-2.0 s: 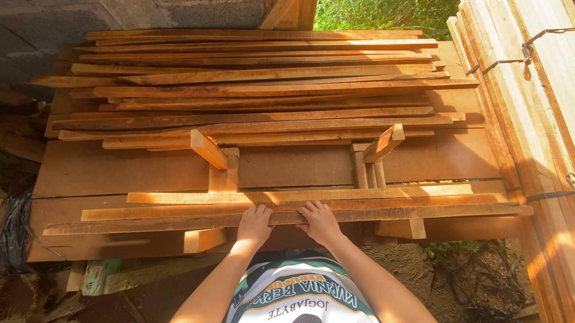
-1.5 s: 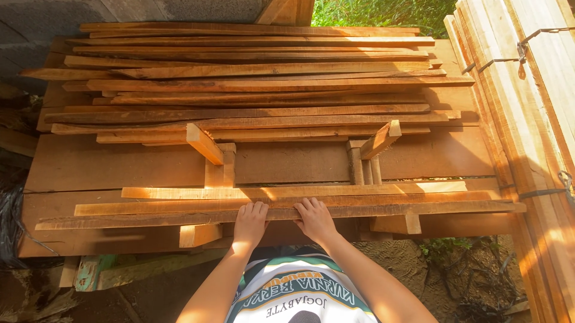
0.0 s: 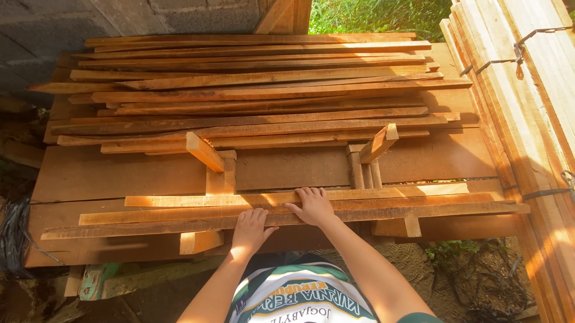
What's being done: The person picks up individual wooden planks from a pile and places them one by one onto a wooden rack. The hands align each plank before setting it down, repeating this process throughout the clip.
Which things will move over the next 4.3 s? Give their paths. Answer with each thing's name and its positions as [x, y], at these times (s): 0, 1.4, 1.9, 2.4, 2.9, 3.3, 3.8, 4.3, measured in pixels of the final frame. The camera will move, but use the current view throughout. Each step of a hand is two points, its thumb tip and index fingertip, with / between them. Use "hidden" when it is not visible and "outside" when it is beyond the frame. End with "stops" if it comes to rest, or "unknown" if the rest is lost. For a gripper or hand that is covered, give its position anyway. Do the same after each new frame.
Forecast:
long reddish wooden plank: [282, 92] [282, 92] [282, 92] [282, 92] [282, 92] [284, 95] [289, 89] [296, 130]
left hand: [276, 229]/[266, 213] [277, 202]/[264, 190] [271, 191]/[259, 195] [258, 151]/[251, 130] [266, 134]/[252, 123] [262, 114]/[249, 92] [263, 93]/[260, 85] [257, 142]/[252, 129]
right hand: [287, 204]/[296, 191] [281, 203]/[289, 194] [285, 188]/[290, 184] [300, 145]/[307, 124] [301, 123]/[309, 111] [302, 108]/[310, 89] [322, 95]/[324, 86] [332, 138]/[335, 124]

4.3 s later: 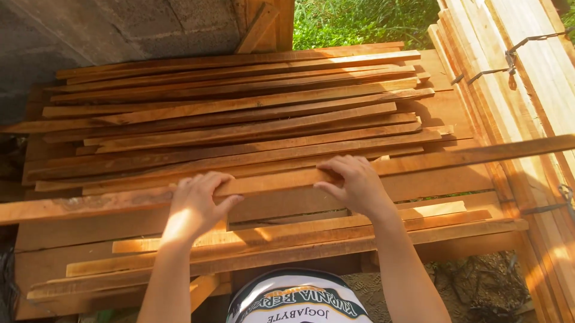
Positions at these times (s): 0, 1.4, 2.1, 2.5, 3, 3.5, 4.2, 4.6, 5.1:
long reddish wooden plank: [279, 181] [280, 246] [281, 245] [283, 242] [282, 247] stops
left hand: [238, 198]/[231, 181] [260, 247]/[253, 240] [272, 250]/[262, 244] [280, 261]/[268, 228] [283, 261]/[269, 232] [281, 262]/[268, 233] [281, 263]/[268, 232] [287, 275]/[279, 242] [282, 268]/[280, 242]
right hand: [317, 188]/[319, 170] [299, 243]/[302, 239] [285, 248]/[299, 241] [291, 254]/[291, 236] [284, 252]/[292, 241] [282, 256]/[286, 247] [282, 251]/[283, 244] [284, 236]/[290, 227] [280, 236]/[290, 229]

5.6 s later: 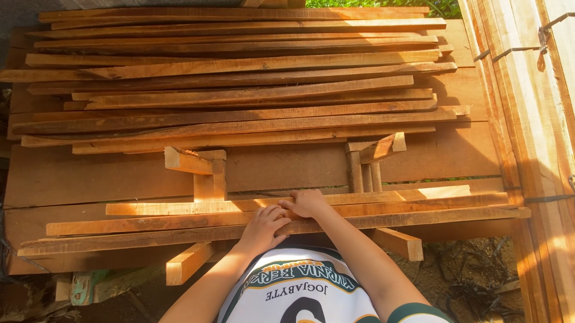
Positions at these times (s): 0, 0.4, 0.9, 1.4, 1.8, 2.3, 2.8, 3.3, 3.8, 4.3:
shorter wooden plank with jagged end: [252, 96] [252, 96] [252, 96] [252, 96] [257, 99] [270, 97] [284, 166] [281, 206] stops
left hand: [283, 238]/[288, 223] [290, 236]/[293, 221] [295, 236]/[287, 218] [283, 173]/[279, 171] [237, 115]/[233, 96] [273, 109]/[271, 93] [277, 178]/[273, 158] [270, 211]/[269, 200] [275, 228]/[270, 212] [277, 242]/[271, 215]
right hand: [281, 201]/[292, 198] [283, 201]/[292, 196] [284, 198]/[293, 196] [278, 140]/[284, 133] [287, 105]/[284, 90] [304, 108]/[305, 90] [303, 176]/[304, 156] [289, 212]/[291, 199] stops

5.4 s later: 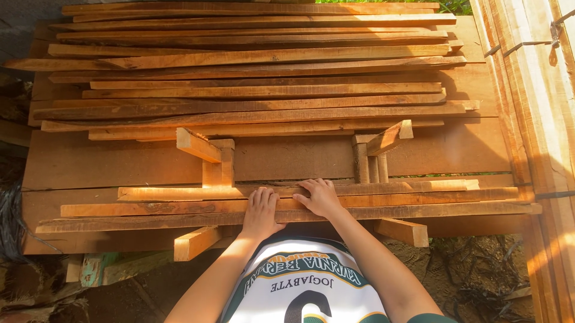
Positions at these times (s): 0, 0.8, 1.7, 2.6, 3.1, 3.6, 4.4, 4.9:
long reddish wooden plank: [290, 205] [290, 205] [290, 205] [290, 205] [290, 205] [292, 202] [296, 161] [295, 161]
shorter wooden plank with jagged end: [292, 191] [292, 191] [294, 190] [296, 188] [300, 177] [295, 175] [294, 177] [293, 192]
left hand: [281, 225]/[277, 201] [282, 226]/[281, 200] [288, 205]/[278, 186] [287, 203]/[281, 183] [300, 222]/[284, 200] [288, 209]/[285, 197] [296, 184]/[281, 182] [291, 200]/[289, 190]
right hand: [295, 196]/[298, 184] [295, 197]/[298, 186] [296, 195]/[300, 184] [294, 196]/[296, 183] [296, 178]/[298, 173] [298, 205]/[300, 198] [298, 166]/[309, 158] [297, 168]/[306, 159]

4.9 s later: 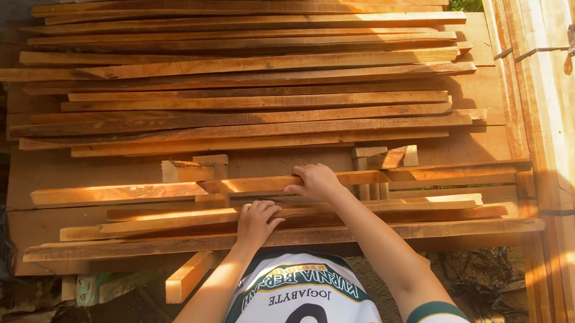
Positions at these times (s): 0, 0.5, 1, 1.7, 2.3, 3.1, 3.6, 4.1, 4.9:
long reddish wooden plank: [286, 182] [283, 187] [283, 187] [283, 187] [283, 187] [283, 187] [284, 187] [282, 202] [282, 212]
shorter wooden plank with jagged end: [284, 214] [281, 211] [285, 214] [279, 221] [282, 224] [280, 221] [282, 221] [279, 225] [279, 225]
left hand: [282, 221]/[280, 211] [272, 220]/[269, 212] [282, 237]/[272, 209] [292, 235]/[274, 202] [292, 238]/[276, 203] [280, 241]/[277, 214] [280, 244]/[276, 216] [291, 247]/[281, 210] [283, 227]/[275, 205]
right hand: [288, 190]/[297, 178] [291, 208]/[294, 200] [293, 226]/[299, 220] [293, 229]/[299, 218] [293, 223]/[297, 215] [291, 214]/[292, 212] [289, 185]/[298, 182] [293, 204]/[300, 196] [293, 218]/[297, 205]

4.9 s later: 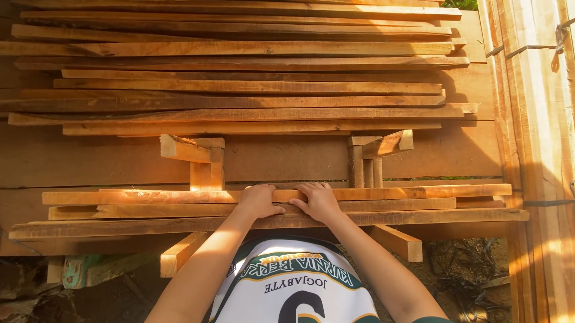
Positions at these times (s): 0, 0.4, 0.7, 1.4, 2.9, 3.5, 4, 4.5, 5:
left hand: [281, 211]/[273, 191] [277, 209]/[273, 193] [278, 208]/[272, 192] [278, 209]/[270, 190] [287, 222]/[269, 185] [277, 226]/[274, 210] [285, 230]/[273, 192] [269, 188]/[268, 192] [252, 134]/[239, 107]
right hand: [291, 201]/[295, 189] [293, 201]/[296, 190] [293, 200]/[298, 192] [285, 197]/[286, 187] [277, 188]/[284, 193] [278, 181]/[287, 189] [278, 185]/[285, 191] [288, 185]/[291, 186] [285, 126]/[291, 104]

